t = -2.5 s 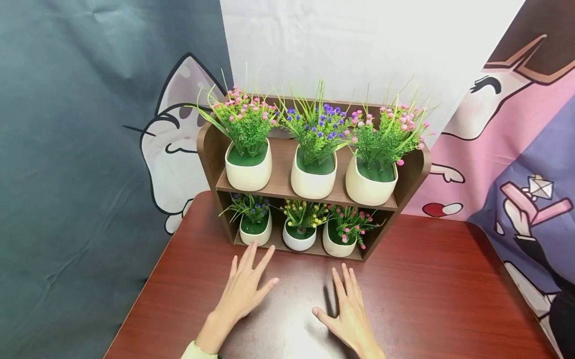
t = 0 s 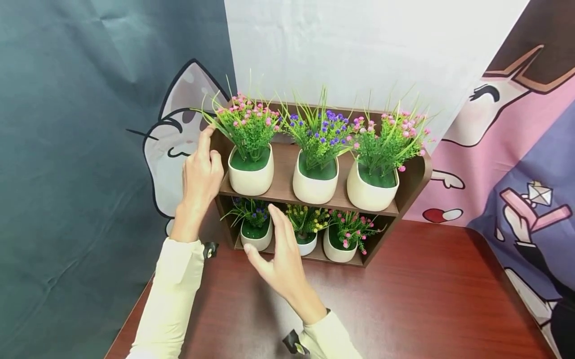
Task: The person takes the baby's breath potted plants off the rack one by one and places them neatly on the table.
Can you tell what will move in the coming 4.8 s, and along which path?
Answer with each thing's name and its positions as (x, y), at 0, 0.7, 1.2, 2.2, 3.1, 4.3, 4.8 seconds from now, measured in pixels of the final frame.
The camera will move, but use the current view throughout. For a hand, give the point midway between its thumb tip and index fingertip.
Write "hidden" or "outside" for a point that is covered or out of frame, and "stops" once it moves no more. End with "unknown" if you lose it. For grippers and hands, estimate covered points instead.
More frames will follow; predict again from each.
pink baby's breath plant in cream pot: (251, 153) (250, 151) (249, 151) (256, 209) (353, 285) (407, 270) (400, 252)
right hand: (256, 227) (250, 166) (251, 168) (261, 232) (354, 305) (410, 290) (401, 267)

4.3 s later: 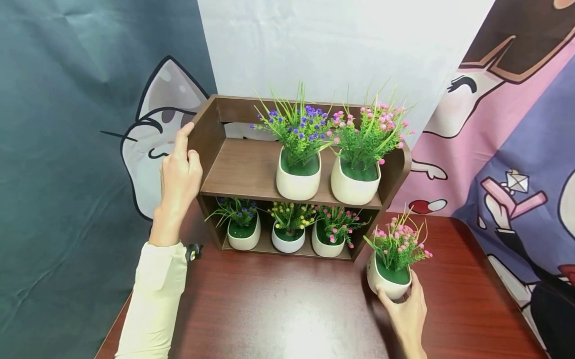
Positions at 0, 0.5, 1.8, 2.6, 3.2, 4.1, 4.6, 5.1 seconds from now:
pink baby's breath plant in cream pot: (393, 262) (386, 245) (379, 240) stops
right hand: (396, 282) (388, 260) (383, 254) (384, 263) (322, 230) (299, 178) (300, 174) (303, 183)

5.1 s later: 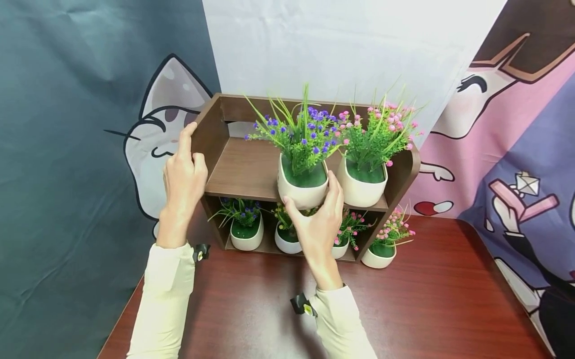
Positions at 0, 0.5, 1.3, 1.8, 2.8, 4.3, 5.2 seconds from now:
purple baby's breath plant in cream pot: (303, 164) (306, 191) (336, 254) (370, 281) (434, 284) (418, 245) (419, 249)
right hand: (308, 184) (312, 215) (343, 274) (377, 304) (436, 306) (421, 262) (438, 272)

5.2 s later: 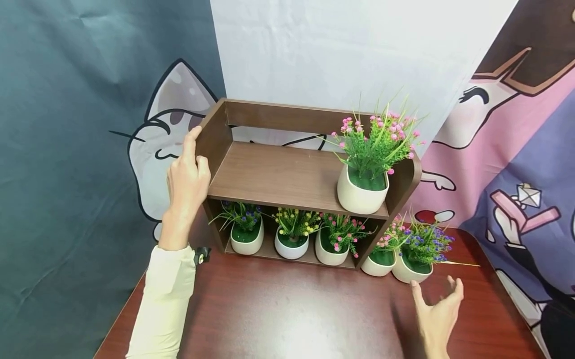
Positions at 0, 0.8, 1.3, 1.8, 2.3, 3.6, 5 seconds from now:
pink baby's breath plant in cream pot: (367, 170) (367, 170) (367, 170) (367, 170) (367, 169) (358, 203) hidden
right hand: (438, 281) (384, 257) (369, 216) (368, 199) (369, 188) (358, 226) unknown

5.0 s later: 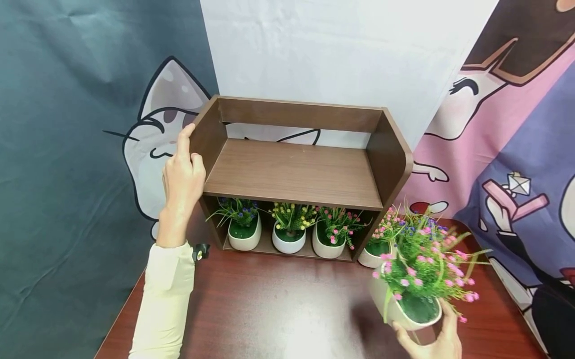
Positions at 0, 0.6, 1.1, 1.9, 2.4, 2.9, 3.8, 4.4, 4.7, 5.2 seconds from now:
pink baby's breath plant in cream pot: hidden (466, 292) (458, 265) (450, 256) stops

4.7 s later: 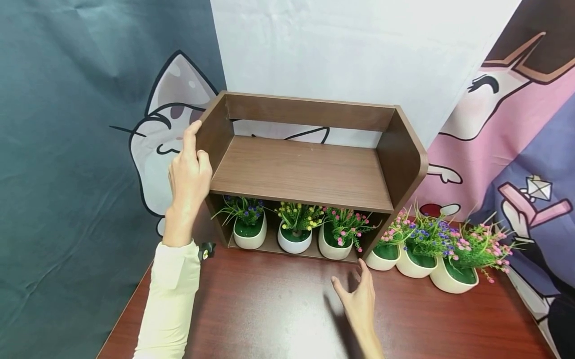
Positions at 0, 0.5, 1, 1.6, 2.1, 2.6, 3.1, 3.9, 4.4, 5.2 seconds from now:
pink baby's breath plant in cream pot: (337, 233) (337, 233) (337, 233) (337, 233) (338, 251) (353, 275) (376, 292) (390, 288) stops
right hand: (347, 271) (340, 256) (340, 247) (338, 245) (339, 264) (352, 293) (374, 313) (390, 308) (395, 305) (362, 325)

